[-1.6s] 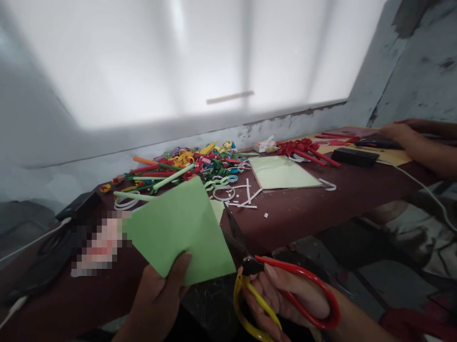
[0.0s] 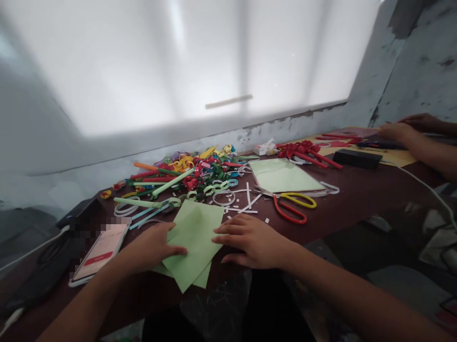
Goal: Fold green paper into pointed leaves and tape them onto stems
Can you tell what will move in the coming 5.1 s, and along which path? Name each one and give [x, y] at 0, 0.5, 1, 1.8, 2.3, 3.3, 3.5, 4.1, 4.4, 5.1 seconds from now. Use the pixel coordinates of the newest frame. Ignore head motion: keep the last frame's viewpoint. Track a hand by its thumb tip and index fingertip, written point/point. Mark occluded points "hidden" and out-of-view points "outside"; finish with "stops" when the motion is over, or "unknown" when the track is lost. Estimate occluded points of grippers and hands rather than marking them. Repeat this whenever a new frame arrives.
light green paper square: [195, 236] [199, 230] [205, 210] [214, 179] [212, 186] [197, 193] [197, 197] [197, 198] [198, 198] [190, 192]
light green paper square: [186, 272] [189, 238] stops
thin white tape roll: [224, 198] [222, 199] [223, 180] [220, 194] [225, 190] [211, 194] [207, 191] [205, 195] [205, 195] [208, 185]
right hand: [221, 261]/[213, 244] [215, 213]/[215, 210] [226, 177]/[225, 176] [223, 196]/[217, 191] [230, 183]/[227, 178] [205, 193]/[192, 181] [194, 186]/[190, 161] [193, 181]/[199, 154] [193, 181]/[199, 156] [197, 181]/[192, 161]

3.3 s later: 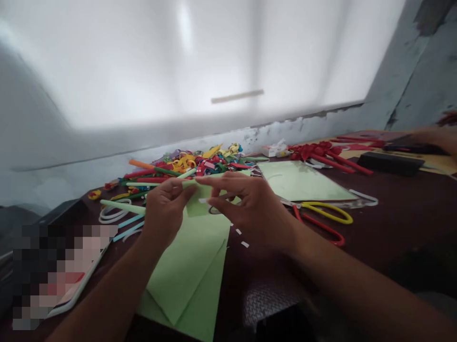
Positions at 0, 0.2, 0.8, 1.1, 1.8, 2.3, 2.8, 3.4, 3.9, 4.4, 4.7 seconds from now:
light green paper square: [199, 199] [198, 205] [198, 207] [199, 208] [190, 198] [190, 198] [191, 201] [190, 205] [193, 208] stops
thin white tape roll: [218, 202] [210, 196] [207, 200] [208, 200] [213, 187] [214, 185] [214, 187] [216, 196] [215, 197] [226, 195] [226, 194]
left hand: [201, 187]/[194, 184] [196, 185]/[198, 183] [193, 186]/[198, 183] [195, 187]/[198, 184] [181, 182]/[183, 184] [180, 181]/[183, 185] [193, 183]/[195, 187] [188, 175]/[189, 187] [201, 186]/[198, 185] [197, 186]/[198, 189] [196, 185]/[198, 189]
right hand: [209, 200]/[193, 183] [195, 190]/[190, 155] [194, 183]/[203, 147] [194, 184]/[203, 149] [199, 183]/[194, 156] [199, 181]/[196, 155] [194, 184]/[190, 159] [202, 185]/[199, 156] [198, 187]/[191, 163] [206, 184]/[205, 175] [205, 183]/[207, 174]

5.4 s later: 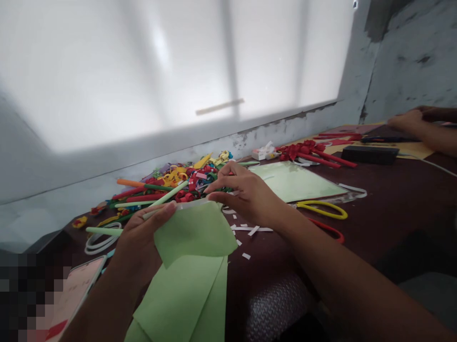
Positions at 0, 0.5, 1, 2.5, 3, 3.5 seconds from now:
red and yellow handled scissors: [320, 217] [320, 217] [320, 217] [320, 217] [320, 217] [303, 216]
light green paper square: [194, 231] [192, 253] [213, 251] [203, 281] [205, 295] [186, 294]
thin white tape roll: [223, 196] [232, 228] [228, 211] hidden [216, 220] [199, 214]
left hand: [181, 205]/[184, 207] [181, 213]/[173, 214] [204, 232]/[197, 232] [212, 244]/[214, 245] [204, 228]/[208, 239] [187, 220]/[184, 239]
right hand: [206, 197]/[205, 195] [203, 214]/[198, 219] [229, 212]/[209, 205] [204, 211]/[180, 208] [224, 192]/[205, 175] [300, 216]/[302, 209]

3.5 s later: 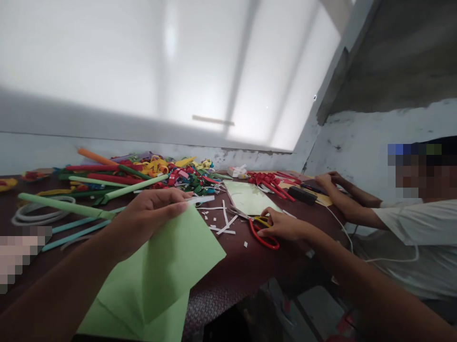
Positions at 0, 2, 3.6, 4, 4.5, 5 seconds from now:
red and yellow handled scissors: [260, 227] hidden [283, 225] [272, 231] stops
light green paper square: [179, 258] [312, 290] hidden outside outside outside
thin white tape roll: [201, 199] [333, 248] hidden [321, 261] [231, 254] [225, 245]
left hand: [192, 201]/[181, 217] [310, 261]/[294, 272] unknown

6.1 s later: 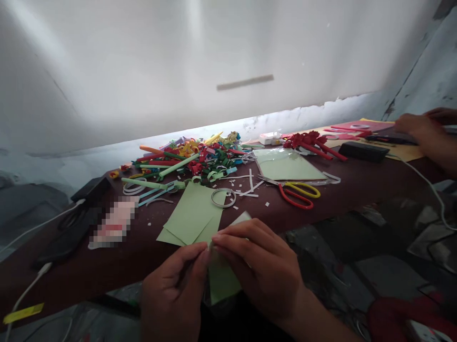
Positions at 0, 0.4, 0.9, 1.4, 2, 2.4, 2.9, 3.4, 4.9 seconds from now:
light green paper square: [224, 272] [230, 298] [227, 298] [227, 296] [228, 292] [229, 299] [231, 281] [230, 303] [246, 264]
left hand: [206, 249]/[205, 244] [210, 250]/[215, 245] [207, 253]/[215, 249] [210, 254]/[215, 251] [210, 257]/[219, 255] [209, 257]/[215, 256] [215, 252]/[222, 252] [216, 249]/[218, 251] [212, 252]/[218, 248]
right hand: [223, 248]/[212, 244] [221, 250]/[210, 246] [218, 252]/[208, 254] [218, 251]/[209, 251] [217, 253]/[206, 256] [216, 251]/[207, 255] [221, 247]/[211, 251] [225, 248]/[214, 256] [230, 254]/[219, 252]

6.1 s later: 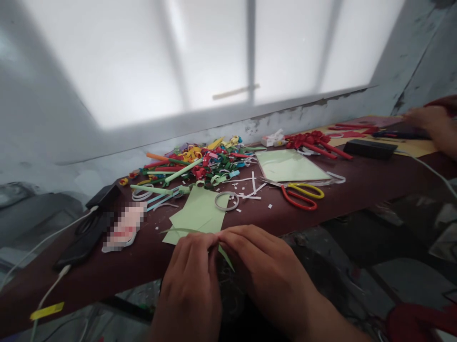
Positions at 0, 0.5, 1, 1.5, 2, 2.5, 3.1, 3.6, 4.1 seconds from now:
light green paper square: [214, 242] [214, 242] [197, 227] [191, 228] [189, 226] [198, 227] [209, 230] [195, 223] [193, 216]
white tape backing strip: hidden hidden hidden hidden hidden [223, 240] [272, 182] [275, 195] [275, 195]
left hand: [209, 250]/[222, 246] [212, 245]/[221, 243] [216, 243]/[221, 243] [215, 244]/[225, 241] [217, 245]/[229, 241] [218, 249]/[227, 247] [171, 213]/[171, 223] [172, 210]/[173, 220] [182, 238]/[186, 237]
right hand: [225, 247]/[211, 241] [225, 242]/[207, 239] [229, 245]/[209, 239] [231, 244]/[213, 239] [230, 243]/[214, 241] [233, 239]/[221, 247] [299, 168]/[296, 174] [212, 238]/[203, 222] [204, 218]/[207, 223]

